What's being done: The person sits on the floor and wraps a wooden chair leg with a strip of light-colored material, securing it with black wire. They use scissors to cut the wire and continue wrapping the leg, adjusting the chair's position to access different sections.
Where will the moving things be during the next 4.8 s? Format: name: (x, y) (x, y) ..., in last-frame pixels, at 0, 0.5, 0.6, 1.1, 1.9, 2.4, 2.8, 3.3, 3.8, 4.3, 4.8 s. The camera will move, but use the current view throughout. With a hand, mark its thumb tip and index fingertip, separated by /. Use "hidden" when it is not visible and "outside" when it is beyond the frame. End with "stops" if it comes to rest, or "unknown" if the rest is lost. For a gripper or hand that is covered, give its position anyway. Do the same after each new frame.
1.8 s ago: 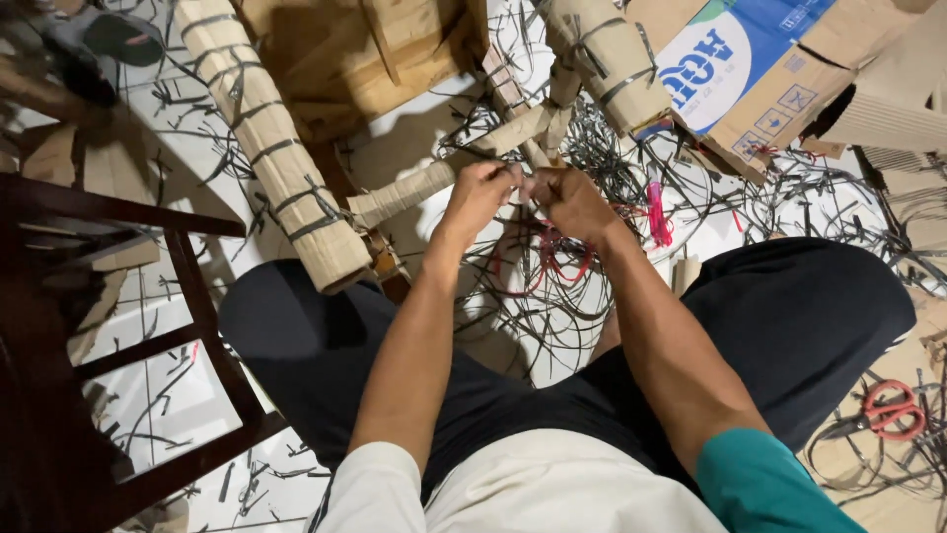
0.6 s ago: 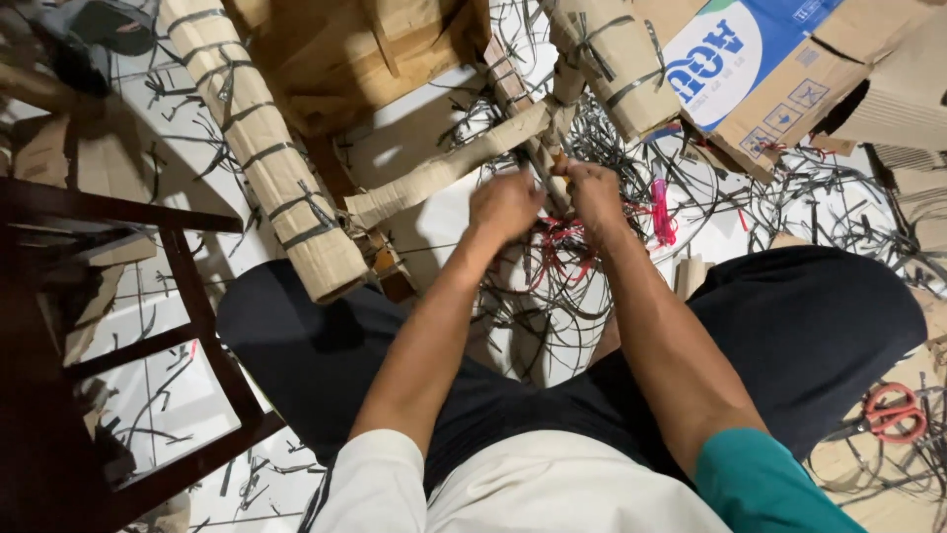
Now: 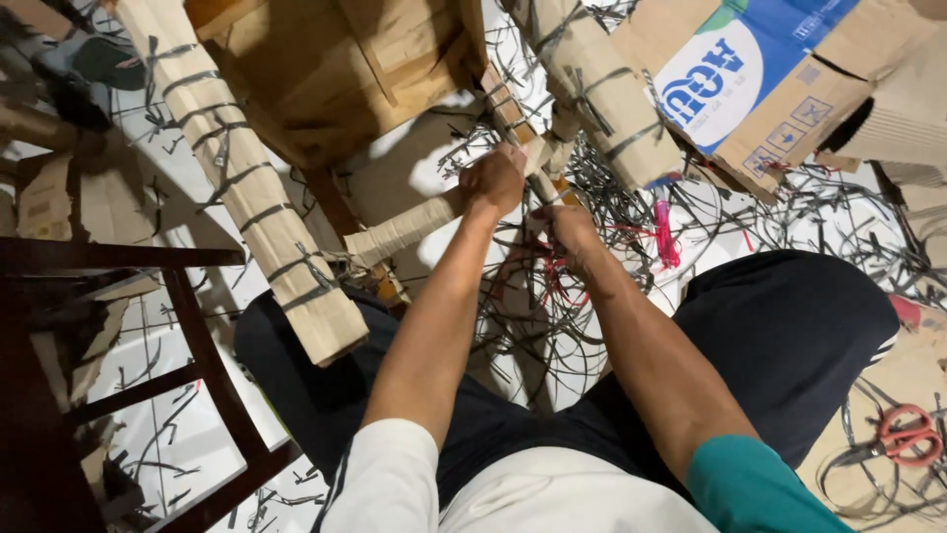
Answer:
black plastic tying strip: (528, 200) (528, 172) (528, 175) (527, 175) (529, 171) (536, 190) (533, 196) (533, 185) stops
left hand: (525, 151)/(516, 161) (528, 141)/(524, 149) (525, 144)/(527, 147) (522, 149)/(524, 148) (518, 162)/(511, 163) (528, 178)/(532, 192) (517, 189)/(527, 204) (530, 206)/(532, 201) (528, 201)/(532, 203) (534, 205)/(532, 204) (525, 190)/(524, 185)
right hand: (546, 210)/(537, 219) (542, 178)/(530, 195) (544, 178)/(532, 189) (537, 182)/(528, 189) (538, 176)/(534, 189) (541, 207)/(533, 208) (542, 214)/(535, 209) (546, 177)/(534, 179) (549, 198)/(532, 178) (550, 206)/(525, 177) (542, 211)/(524, 198)

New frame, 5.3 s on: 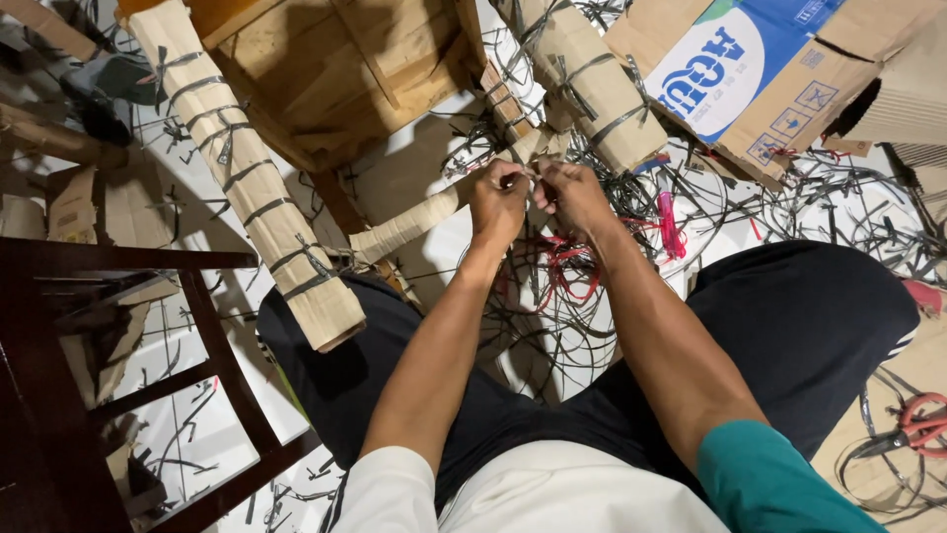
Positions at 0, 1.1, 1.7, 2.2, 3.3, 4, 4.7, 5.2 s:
black plastic tying strip: (530, 175) (525, 153) (522, 166) (547, 186) (525, 174) (531, 177) (528, 191) (517, 184)
left hand: (525, 180)/(526, 174) (487, 153)/(492, 160) (493, 144)/(502, 149) (538, 196)/(547, 196) (516, 206)/(514, 216) (525, 213)/(539, 219) (524, 194)/(532, 183) (515, 199)/(525, 197)
right hand: (543, 172)/(534, 177) (578, 156)/(568, 156) (535, 182)/(533, 191) (560, 174)/(553, 184) (560, 142)/(558, 151) (562, 139)/(557, 145) (532, 209)/(531, 204) (523, 180)/(517, 181)

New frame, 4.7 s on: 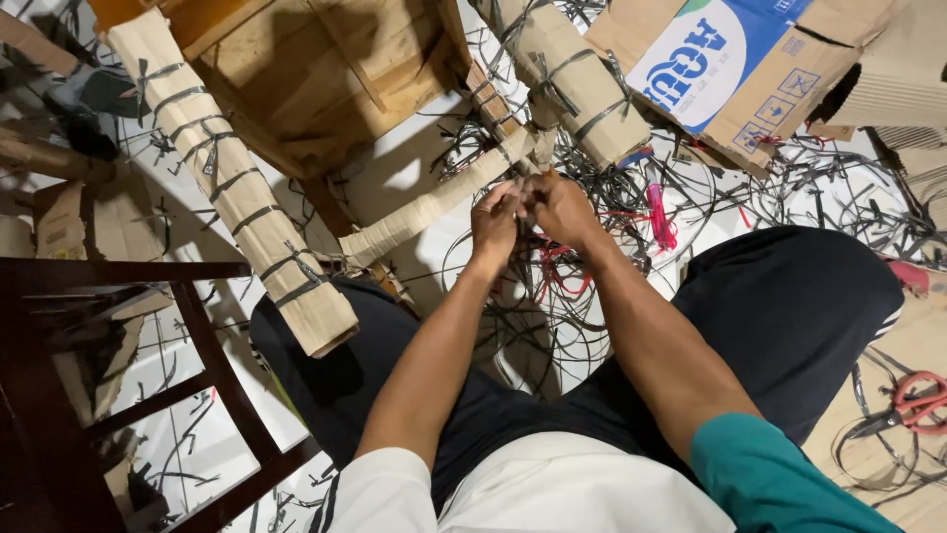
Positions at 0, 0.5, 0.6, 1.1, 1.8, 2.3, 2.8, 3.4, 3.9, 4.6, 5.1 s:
black plastic tying strip: (519, 190) (508, 183) (515, 182) (516, 184) (513, 182) (514, 179) (511, 182) (514, 178) (521, 194) (523, 189) (538, 170)
left hand: (516, 193)/(523, 182) (507, 198)/(516, 196) (508, 199)/(518, 200) (513, 198)/(518, 198) (510, 188)/(519, 199) (506, 186)/(511, 198) (508, 188)/(512, 199) (508, 191)/(505, 195) (517, 204)/(518, 198) (520, 163)/(526, 162) (528, 152)/(536, 155)
right hand: (524, 208)/(523, 202) (514, 179)/(507, 180) (527, 172)/(518, 177) (525, 192)/(516, 180) (524, 184)/(510, 176) (530, 179)/(524, 173) (518, 188)/(513, 186) (538, 156)/(541, 159) (549, 178)/(549, 179) (570, 256)/(572, 265) (647, 234)/(651, 229)

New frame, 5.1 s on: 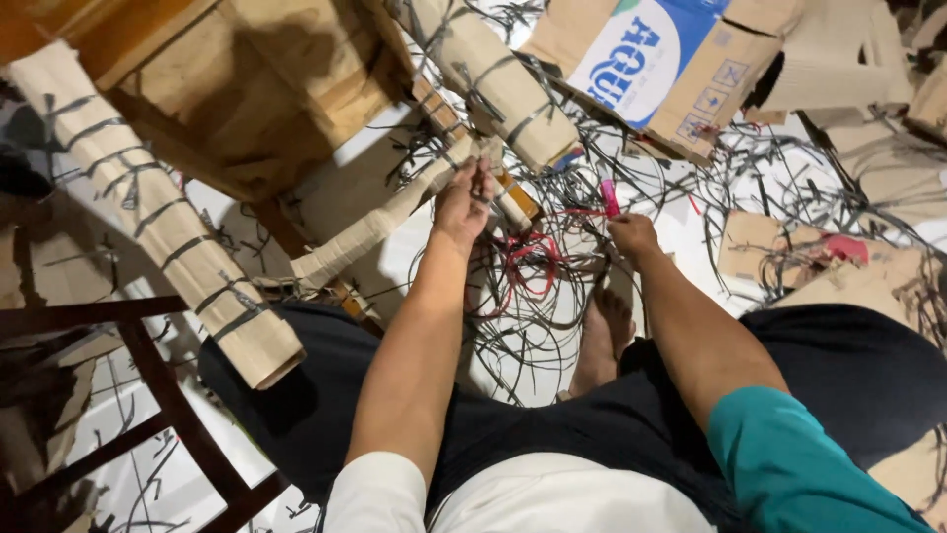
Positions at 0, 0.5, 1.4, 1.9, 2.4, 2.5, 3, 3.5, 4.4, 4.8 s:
pink utility knife: (610, 200) (608, 205) (561, 218) (497, 236) (466, 237) (460, 238) (468, 231) (478, 279) stops
black plastic tying strip: (485, 175) (468, 188) (452, 200) (464, 208) (465, 211) (462, 211) (472, 227) (450, 233) (410, 258) (418, 261)
left hand: (473, 158)/(482, 160) (472, 190)/(479, 184) (440, 206)/(449, 214) (457, 214)/(468, 217) (458, 218)/(468, 220) (455, 218)/(469, 221) (467, 224)/(487, 233) (443, 217)/(446, 224) (358, 230)/(357, 237) (364, 235)/(352, 242)
right hand: (605, 229)/(609, 223) (613, 245)/(612, 247) (563, 243)/(562, 239) (532, 229)/(559, 252) (503, 224)/(530, 247) (501, 223)/(527, 246) (485, 233)/(512, 249) (509, 254)/(512, 233) (420, 235)/(415, 250) (426, 251)/(422, 265)

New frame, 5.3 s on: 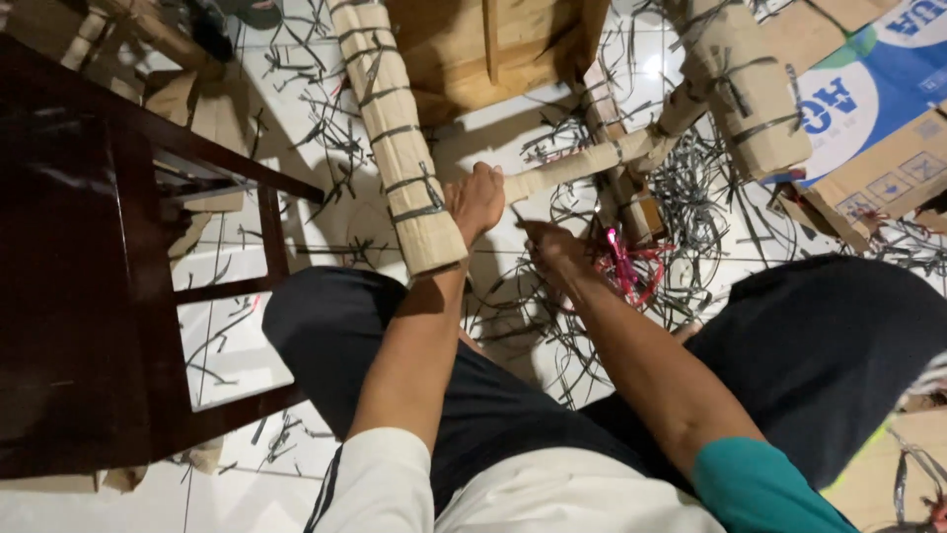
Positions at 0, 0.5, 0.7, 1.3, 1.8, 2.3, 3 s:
black plastic tying strip: (516, 215) (506, 205) (502, 209) (506, 223) (506, 253) (520, 253) (504, 240)
left hand: (498, 164)/(490, 175) (500, 168)/(499, 184) (490, 169)/(490, 183) (501, 208)/(503, 214) (501, 202)/(497, 206) (500, 200)/(495, 206) (496, 210)/(491, 218)
right hand: (532, 230)/(524, 227) (505, 220)/(508, 222) (502, 216)/(499, 212) (509, 237)/(501, 246) (508, 263)/(509, 281) (567, 283)/(574, 288) (549, 273)/(517, 238)

